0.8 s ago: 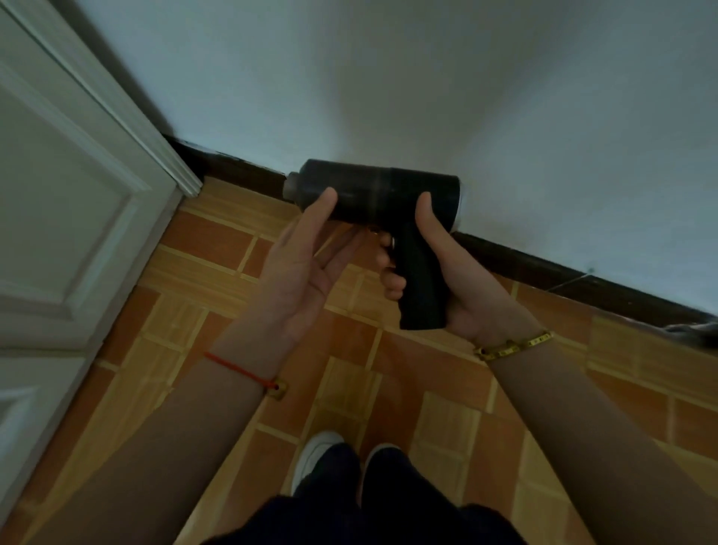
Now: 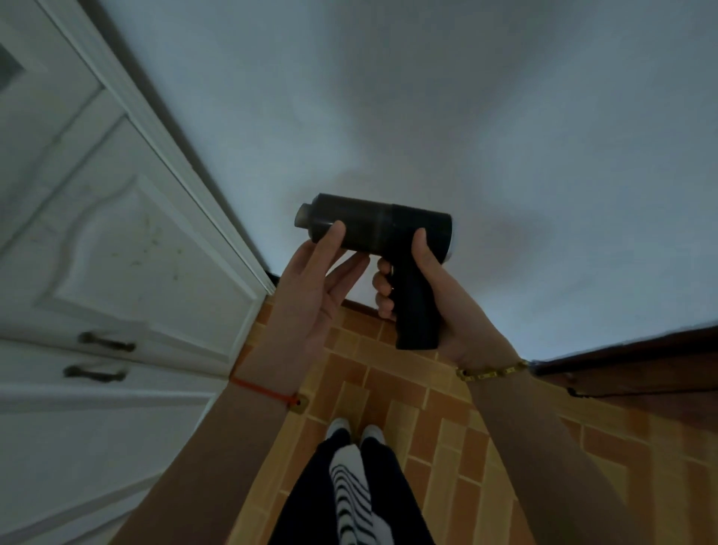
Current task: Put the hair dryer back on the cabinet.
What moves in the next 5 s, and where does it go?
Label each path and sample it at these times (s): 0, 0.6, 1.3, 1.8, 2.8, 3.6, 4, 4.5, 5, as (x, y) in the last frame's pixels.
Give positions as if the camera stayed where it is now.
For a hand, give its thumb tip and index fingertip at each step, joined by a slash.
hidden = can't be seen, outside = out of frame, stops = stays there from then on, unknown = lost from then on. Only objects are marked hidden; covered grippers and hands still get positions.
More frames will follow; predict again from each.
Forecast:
black handheld hair dryer: (393, 238) (396, 249) (361, 240) (320, 267) outside outside outside outside outside
left hand: (338, 234)/(345, 226) (314, 239)/(327, 226) (271, 238)/(293, 225) (241, 281)/(256, 269) outside outside outside outside outside
right hand: (409, 235)/(381, 274) (420, 240)/(383, 298) (381, 240)/(336, 283) (342, 297)/(320, 319) outside outside outside outside outside

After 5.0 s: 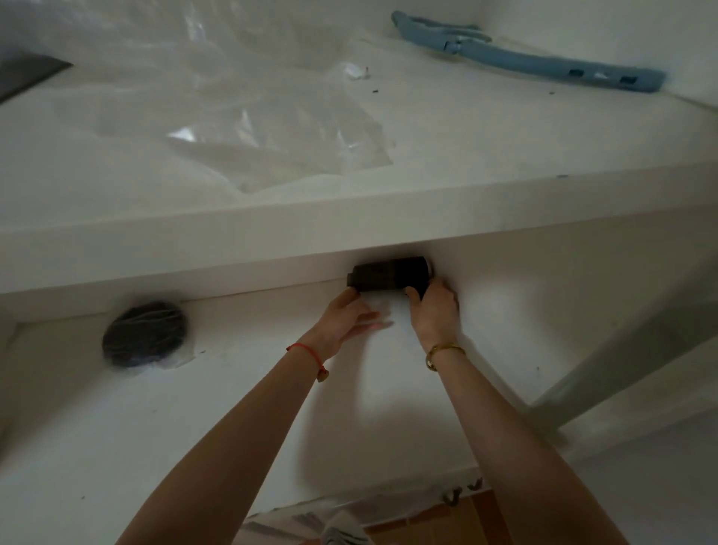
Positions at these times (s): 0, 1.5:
right hand: (407, 285)/(428, 287) (462, 307)/(447, 309)

